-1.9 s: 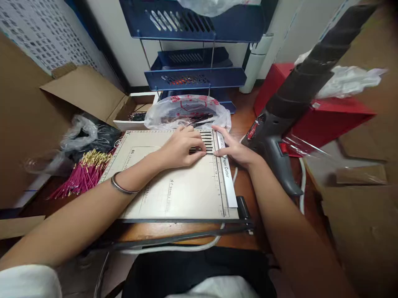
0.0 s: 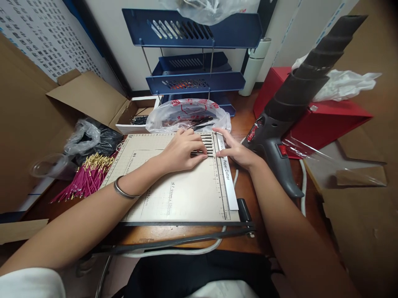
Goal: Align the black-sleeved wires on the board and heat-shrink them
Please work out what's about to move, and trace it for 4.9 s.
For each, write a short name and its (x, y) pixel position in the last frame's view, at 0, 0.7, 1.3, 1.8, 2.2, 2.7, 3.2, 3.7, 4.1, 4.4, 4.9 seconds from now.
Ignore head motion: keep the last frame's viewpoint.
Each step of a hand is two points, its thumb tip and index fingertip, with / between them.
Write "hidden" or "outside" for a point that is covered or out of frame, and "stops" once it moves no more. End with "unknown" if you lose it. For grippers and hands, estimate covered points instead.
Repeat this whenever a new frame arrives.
right hand: (215, 154)/(210, 129) (212, 155)/(211, 156) (211, 153)/(210, 157) (214, 152)/(213, 155) (216, 153)/(213, 154) (213, 153)/(210, 156) (213, 153)/(211, 157) (217, 149)/(216, 137) (214, 152)/(223, 129) (213, 155)/(217, 130) (212, 154)/(217, 131)

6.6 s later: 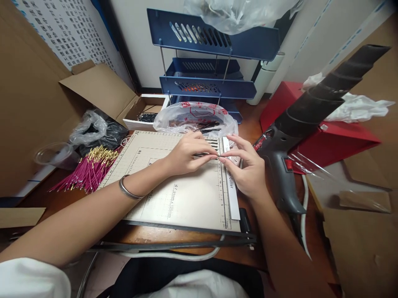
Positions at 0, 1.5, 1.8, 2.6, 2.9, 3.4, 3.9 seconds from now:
left hand: (216, 157)/(217, 158) (214, 156)/(220, 157) (214, 157)/(221, 157) (212, 156)/(217, 152) (209, 162)/(206, 160) (208, 161)/(205, 162) (207, 159)/(204, 161)
right hand: (221, 156)/(220, 157) (223, 156)/(222, 157) (222, 157)/(222, 158) (223, 156)/(222, 158) (215, 162)/(215, 163) (222, 156)/(228, 139) (218, 161)/(227, 139)

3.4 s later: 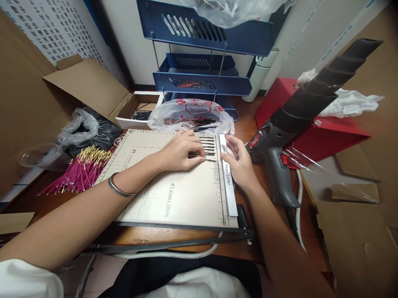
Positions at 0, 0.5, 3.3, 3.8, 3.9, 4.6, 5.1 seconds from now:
black-sleeved wire: (208, 160) (206, 158) (198, 156) stops
right hand: (218, 153)/(224, 137) (215, 158)/(224, 137) (212, 159)/(211, 159) (212, 159)/(211, 157) (212, 159)/(211, 158) (220, 153)/(225, 147) (217, 155)/(225, 141)

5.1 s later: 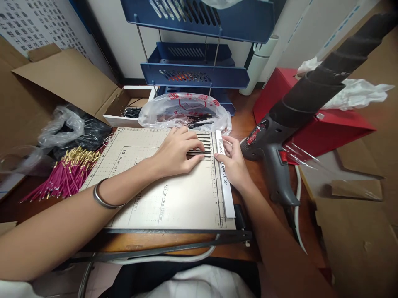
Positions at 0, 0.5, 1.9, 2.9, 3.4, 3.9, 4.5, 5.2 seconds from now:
right hand: (213, 153)/(222, 138) (211, 156)/(221, 137) (208, 154)/(219, 137) (211, 148)/(218, 138) (214, 145)/(223, 133) (214, 147)/(222, 132) (214, 150)/(220, 132) (213, 151)/(220, 132)

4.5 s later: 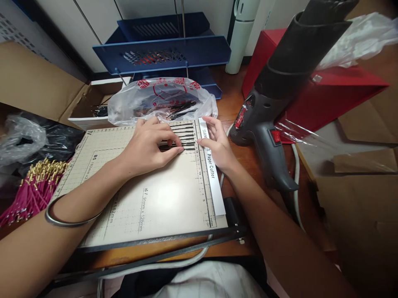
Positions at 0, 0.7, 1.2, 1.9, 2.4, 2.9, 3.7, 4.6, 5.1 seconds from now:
left hand: (184, 148)/(177, 150) (184, 143)/(179, 146) (185, 145)/(179, 148) (184, 140)/(180, 144) (185, 141)/(180, 144) (185, 142)/(181, 145) (187, 136)/(183, 140) (191, 142)/(187, 144) (191, 141)/(187, 144)

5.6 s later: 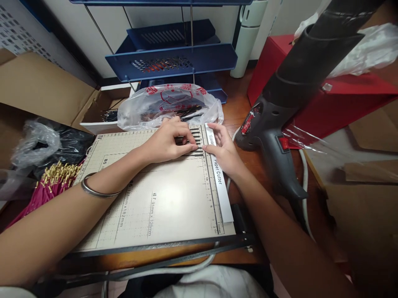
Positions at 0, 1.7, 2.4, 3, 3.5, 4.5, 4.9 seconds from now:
left hand: (198, 146)/(191, 149) (199, 147)/(192, 149) (198, 144)/(193, 147) (196, 142)/(192, 145) (197, 143)/(192, 145) (197, 138)/(193, 140) (196, 139)/(192, 141)

